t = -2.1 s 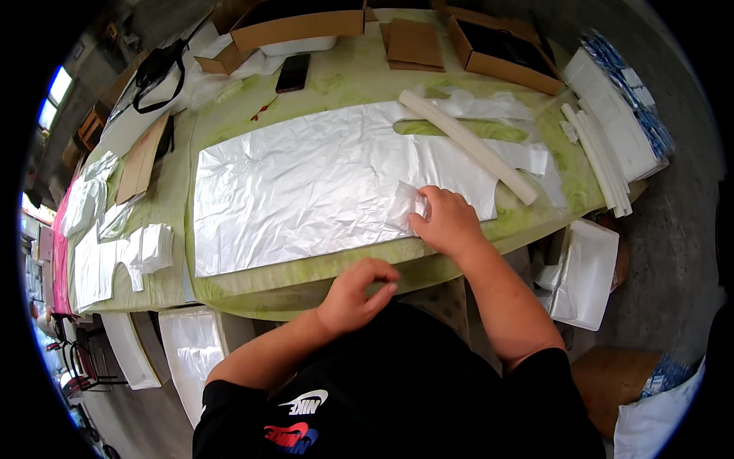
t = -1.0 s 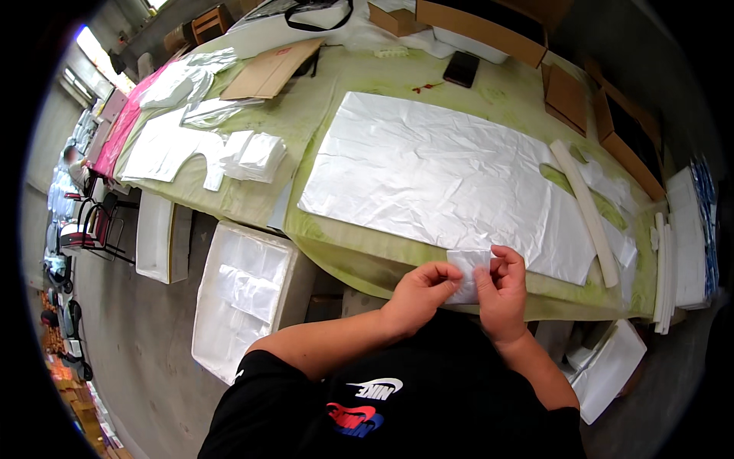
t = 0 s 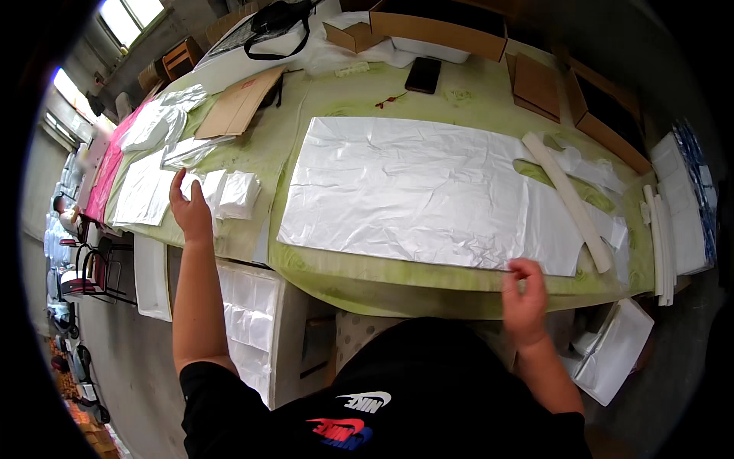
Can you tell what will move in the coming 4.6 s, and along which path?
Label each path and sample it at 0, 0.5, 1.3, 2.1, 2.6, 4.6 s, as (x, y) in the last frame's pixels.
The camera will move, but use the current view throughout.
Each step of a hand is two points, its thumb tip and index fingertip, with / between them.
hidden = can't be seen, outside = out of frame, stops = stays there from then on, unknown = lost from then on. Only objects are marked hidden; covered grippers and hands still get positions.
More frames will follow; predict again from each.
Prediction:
small folded white plastic bag: (193, 185) (215, 220) hidden (218, 234) stops
small folded white plastic bag: hidden (251, 190) (251, 190) (251, 190) (270, 184) (244, 190)
left hand: (191, 181)/(180, 171) (214, 222)/(206, 211) (238, 220)/(215, 211) (223, 182)/(207, 171) (280, 206)/(288, 182) unknown
right hand: (511, 277)/(514, 265) (531, 277)/(534, 265) (522, 283)/(523, 274) (521, 280)/(521, 274) (520, 279)/(521, 273) (509, 281)/(510, 277)

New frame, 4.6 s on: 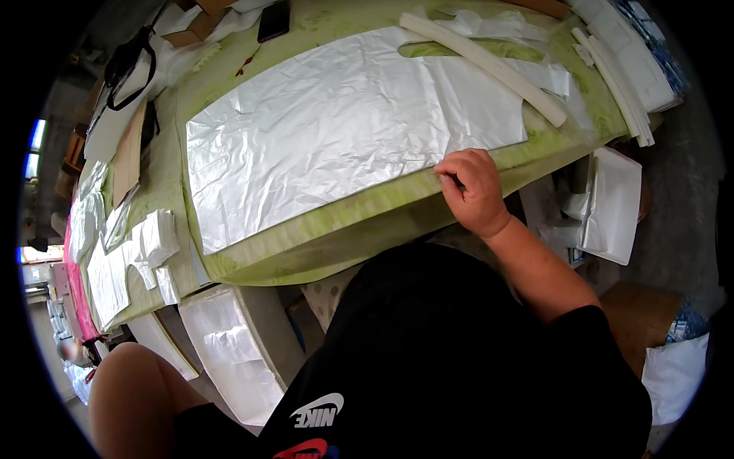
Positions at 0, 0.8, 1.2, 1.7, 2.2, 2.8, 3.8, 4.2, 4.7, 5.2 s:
long cream-colored tube: (487, 62) (474, 59) (477, 66) (416, 111) (405, 122) stops
white plastic vest bag: (361, 120) (361, 120) (361, 120) (361, 120) (358, 131) (361, 126) (381, 112) (358, 125) (352, 109) (346, 101)
right hand: (448, 175)/(445, 171) (517, 106)/(514, 76) (502, 138)/(508, 97) (450, 191)/(450, 145) (489, 194)/(488, 180) (488, 187)/(488, 173) (507, 90)/(517, 62) (518, 86)/(527, 71) (498, 103)/(501, 84) (422, 136)/(417, 115)

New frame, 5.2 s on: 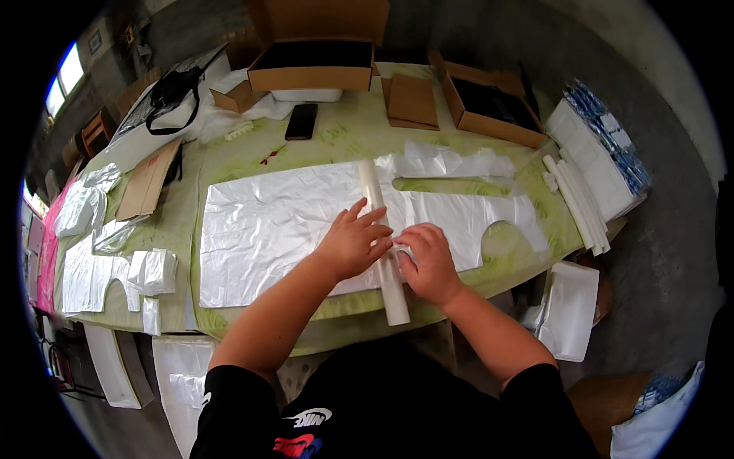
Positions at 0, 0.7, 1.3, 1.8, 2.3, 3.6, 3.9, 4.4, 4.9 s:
long cream-colored tube: (383, 241) (346, 253) (350, 248) (350, 241) (320, 246) (211, 245) (204, 243) (315, 247) (362, 269)
white plastic vest bag: (344, 218) (369, 231) (363, 225) (319, 223) (299, 229) (211, 240) (204, 238) (312, 242) (355, 259)
left hand: (382, 246)/(387, 231) (353, 276)/(353, 251) (351, 271)/(355, 248) (302, 251)/(310, 240) (304, 245)/(316, 246) (228, 250)/(197, 223) (216, 248)/(187, 221) (328, 242)/(286, 210) (319, 199)/(309, 192)
right hand: (397, 259)/(397, 242) (457, 165)/(476, 162) (389, 210)/(393, 183) (329, 283)/(323, 269) (317, 312)/(313, 307) (339, 343)/(332, 342) (339, 343)/(332, 341) (337, 320)/(333, 271) (390, 330)/(380, 287)

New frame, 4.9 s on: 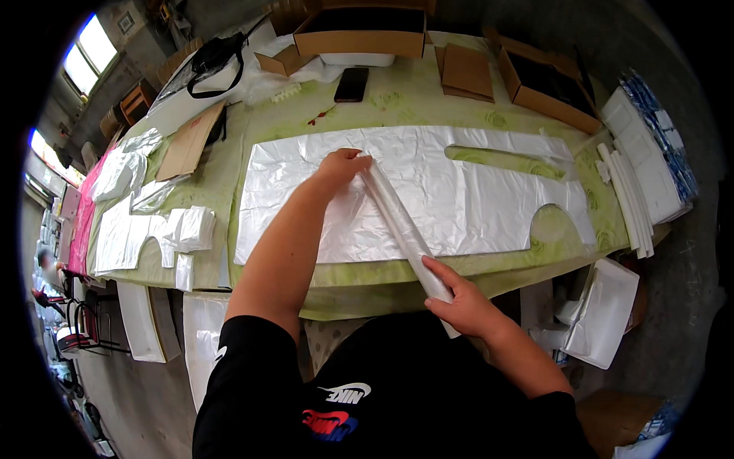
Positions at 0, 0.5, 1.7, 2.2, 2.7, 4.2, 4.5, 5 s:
long cream-colored tube: (407, 235) (443, 273) (443, 220) (472, 189) stops
white plastic vest bag: (400, 225) (408, 229) (418, 253) (425, 256) (425, 253) (421, 262) (418, 254) (416, 228)
left hand: (368, 161)/(358, 154) (367, 164)/(361, 165) (402, 300)/(430, 251) (415, 287)/(443, 248) (417, 277)/(420, 224) (403, 287)/(423, 244) (397, 269)/(416, 239) (401, 243)/(397, 209)
right hand: (428, 303)/(423, 257) (469, 346)/(476, 291) (502, 258)/(499, 225) (464, 283)/(449, 257) (444, 268)/(428, 255) (437, 291)/(435, 263) (443, 267)/(430, 248) (427, 239)/(436, 239)

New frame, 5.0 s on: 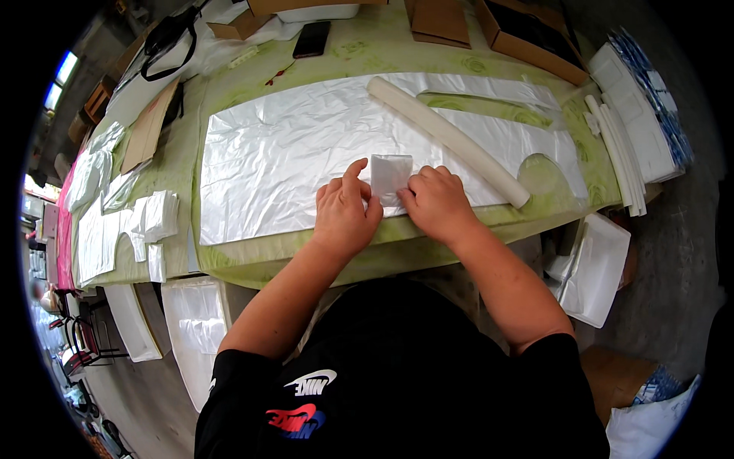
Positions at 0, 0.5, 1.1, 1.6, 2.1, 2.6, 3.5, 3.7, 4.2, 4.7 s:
white plastic vest bag: (390, 184) (398, 186) (393, 194) (390, 195) (384, 194) (390, 194) (392, 201) (391, 206) (377, 209) (384, 203)
left hand: (375, 201)/(367, 164) (401, 220)/(395, 176) unknown
right hand: (403, 194)/(413, 194) (406, 195)/(404, 168) (403, 195)/(399, 164) (403, 193)/(398, 161) (411, 197)/(407, 161) (404, 196)/(399, 162) (401, 191)/(396, 158) (403, 193)/(398, 159) (411, 188)/(406, 172) (418, 174)/(416, 160)

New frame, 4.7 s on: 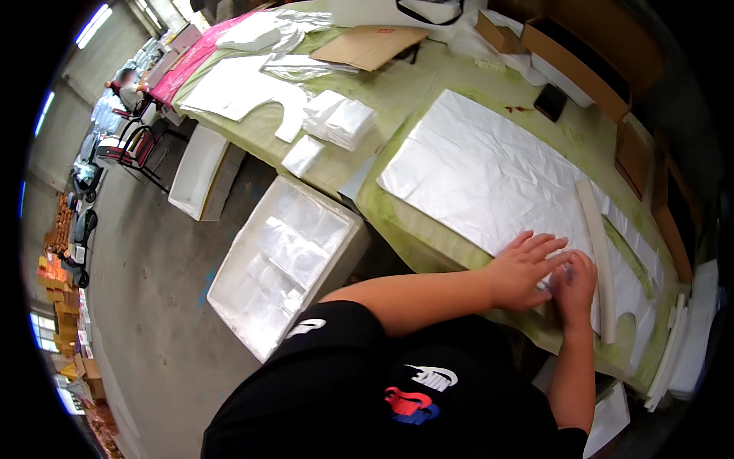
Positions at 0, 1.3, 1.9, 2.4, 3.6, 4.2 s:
white plastic vest bag: (554, 277) (414, 234) (321, 166) (318, 158) (344, 167) (344, 167)
white plastic vest bag: (516, 201) (516, 201) (516, 201) (516, 201) (516, 201) (533, 237)
left hand: (541, 297)/(560, 256) (394, 235)/(398, 225) (312, 168)/(313, 159) (320, 158)/(305, 142) (593, 320)/(598, 306) (598, 299)/(594, 293)
right hand: (561, 268)/(567, 257) (493, 302)/(510, 272) (501, 305)/(507, 289) (507, 309)/(511, 299) (572, 339)/(586, 329) (586, 343)/(596, 334)

